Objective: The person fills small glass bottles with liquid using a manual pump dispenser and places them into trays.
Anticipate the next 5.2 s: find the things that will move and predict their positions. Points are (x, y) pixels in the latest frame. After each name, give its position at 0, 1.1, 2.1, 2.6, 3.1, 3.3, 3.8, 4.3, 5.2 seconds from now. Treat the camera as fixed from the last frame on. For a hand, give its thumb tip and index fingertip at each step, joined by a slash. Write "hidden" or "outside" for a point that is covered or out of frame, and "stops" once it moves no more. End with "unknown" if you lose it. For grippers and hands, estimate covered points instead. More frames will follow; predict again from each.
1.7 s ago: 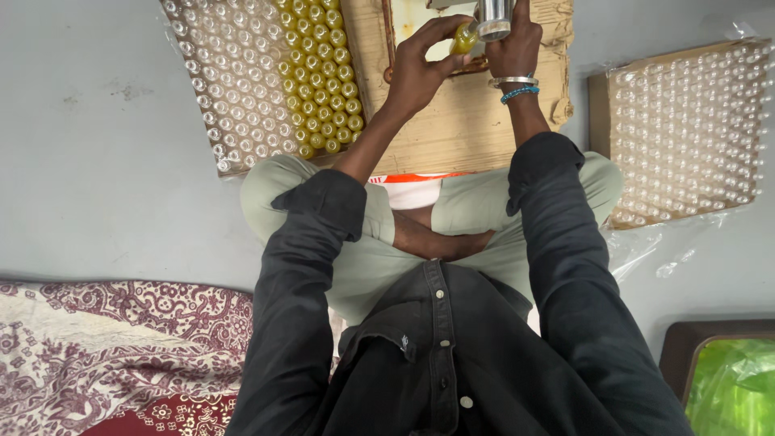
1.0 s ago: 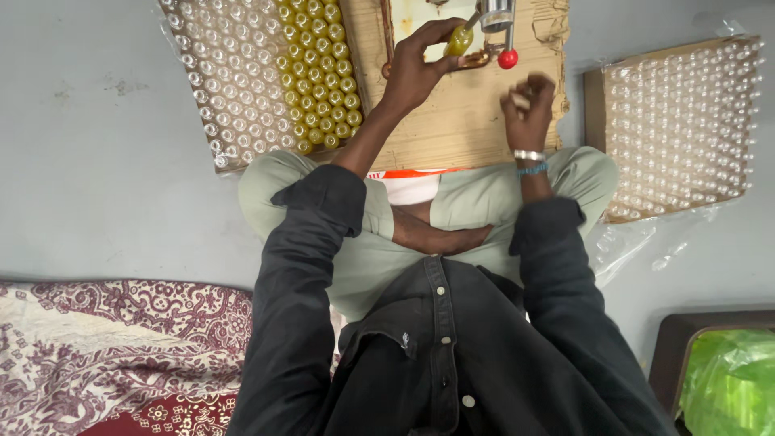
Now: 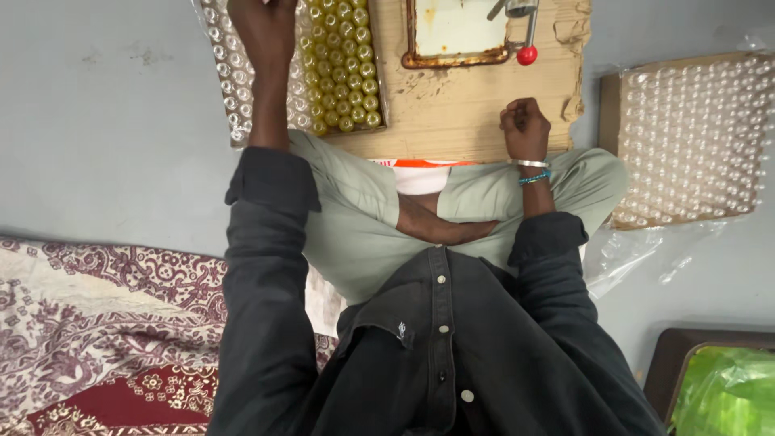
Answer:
pump lever with red knob: (527, 53) (527, 53) (527, 53) (527, 53) (525, 50) (530, 42) (546, 23) (566, 1) (529, 25)
small glass bottle: hidden hidden (416, 89) (461, 58) (478, 24) (479, 21) (483, 7) (485, 3) (481, 11)
left hand: outside (290, 2)/outside (400, 90)/(394, 68) (468, 70)/(470, 39) (483, 40)/(479, 3) (481, 39)/outside (485, 24)/outside (491, 16)/outside (485, 28)/outside
right hand: (509, 111)/(512, 108) (502, 115)/(506, 111) (446, 133)/(463, 94) (460, 94)/(473, 61) (528, 37)/(552, 15) (512, 34)/(535, 14) (601, 18)/(622, 31) (542, 18)/(557, 12) (503, 10)/(524, 2)

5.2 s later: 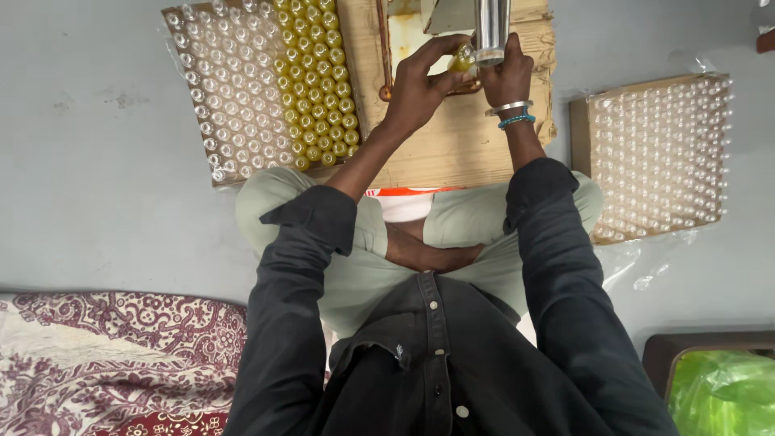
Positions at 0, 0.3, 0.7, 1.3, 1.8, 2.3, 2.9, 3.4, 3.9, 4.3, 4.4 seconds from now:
pump lever with red knob: (506, 63) (506, 64) (506, 63) (507, 63) (507, 63) (505, 62) (506, 62) (502, 81) (512, 86) stops
small glass bottle: (463, 59) (464, 59) (464, 59) (463, 58) (463, 60) (460, 62) (461, 62) (455, 70) (447, 89) (282, 47) (279, 51)
left hand: (467, 74)/(468, 34) (465, 75)/(466, 36) (464, 74)/(466, 37) (462, 76)/(466, 38) (463, 78)/(465, 40) (462, 81)/(462, 44) (461, 81)/(462, 45) (460, 87)/(458, 50) (453, 105)/(449, 73) (293, 45)/(280, 39) (286, 42)/(276, 38)
right hand: (481, 50)/(500, 43) (481, 48)/(498, 44) (483, 46)/(500, 40) (484, 47)/(499, 42) (485, 46)/(499, 40) (484, 46)/(498, 41) (483, 45)/(499, 37) (482, 66)/(506, 52) (511, 119)/(520, 119) (498, 129)/(510, 123) (495, 131)/(508, 123)

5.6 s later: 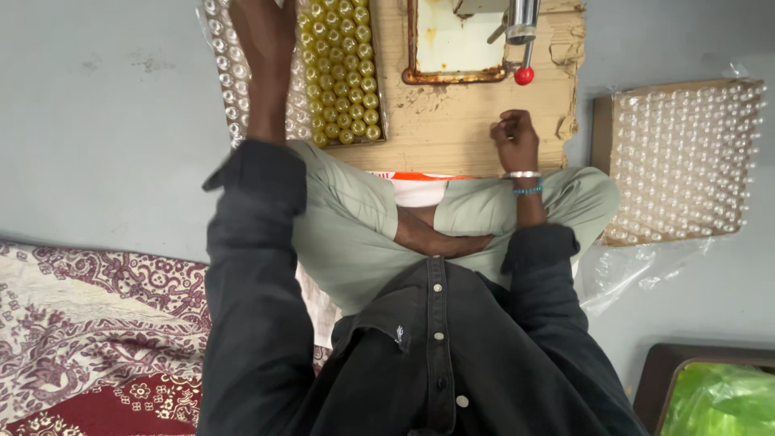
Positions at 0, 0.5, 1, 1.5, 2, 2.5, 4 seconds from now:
pump lever with red knob: (524, 74) (524, 74) (524, 74) (524, 74) (524, 74) (524, 74) (542, 30)
small glass bottle: hidden (483, 117) (476, 131) (470, 134) (468, 88) (475, 45) (486, 34)
right hand: (493, 124)/(502, 114) (464, 126)/(475, 110) (464, 134)/(474, 123) (456, 139)/(469, 125) (457, 108)/(480, 78) (506, 89)/(540, 68) (525, 39)/(537, 38)

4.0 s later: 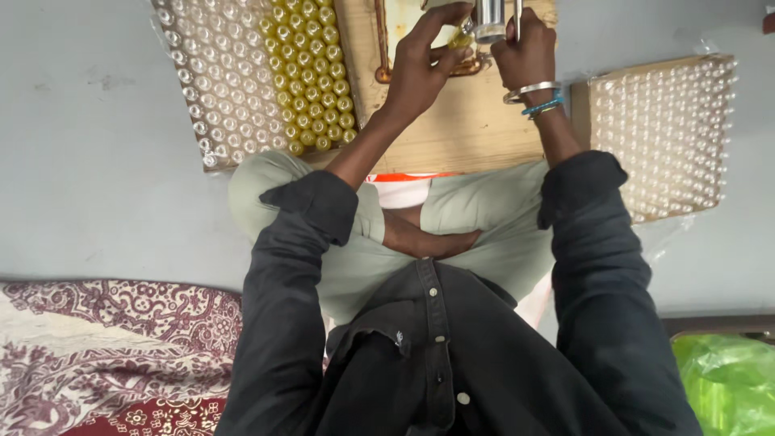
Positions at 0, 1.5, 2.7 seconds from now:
pump lever with red knob: (518, 24) (510, 39) (511, 41)
left hand: (466, 48)/(466, 4) (468, 52)/(467, 10) (461, 57)/(463, 20)
right hand: (502, 34)/(514, 32) (487, 20)/(493, 8) (489, 21)/outside

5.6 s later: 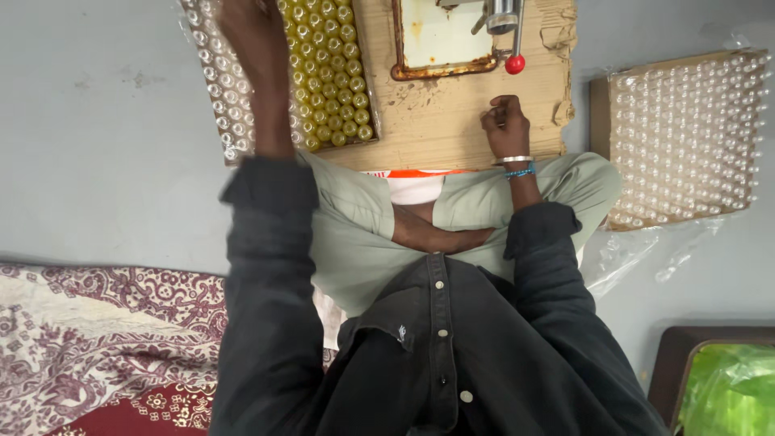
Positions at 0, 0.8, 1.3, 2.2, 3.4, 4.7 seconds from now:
pump lever with red knob: (515, 63) (515, 63) (514, 59) (540, 8) (515, 34) (514, 31)
small glass bottle: hidden (464, 50) (464, 38) (467, 19) stops
left hand: outside (473, 64)/(467, 36) (469, 56)/(462, 23) (466, 34)/outside (466, 43)/(471, 2) (466, 45)/(470, 6)
right hand: (485, 116)/(495, 104) (495, 82)/(512, 58) (500, 52)/(520, 35) (523, 31)/(525, 11) (492, 17)/(504, 1) (494, 17)/(502, 2)

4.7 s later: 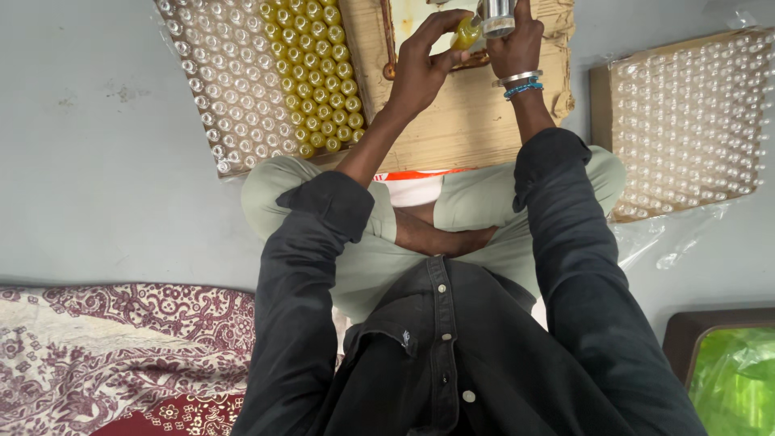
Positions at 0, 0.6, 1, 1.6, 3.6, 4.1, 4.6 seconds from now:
pump lever with red knob: (515, 36) (517, 58) stops
small glass bottle: (467, 33) (463, 41) (464, 47) (464, 53) hidden hidden hidden
left hand: (466, 54)/(469, 14) (462, 62)/(463, 22) (462, 68)/(460, 29) (464, 74)/(463, 33) unknown
right hand: (494, 20)/(501, 5) (494, 77)/(522, 54) (490, 114)/(503, 105) (489, 113)/(500, 106) (484, 122)/(493, 114) stops

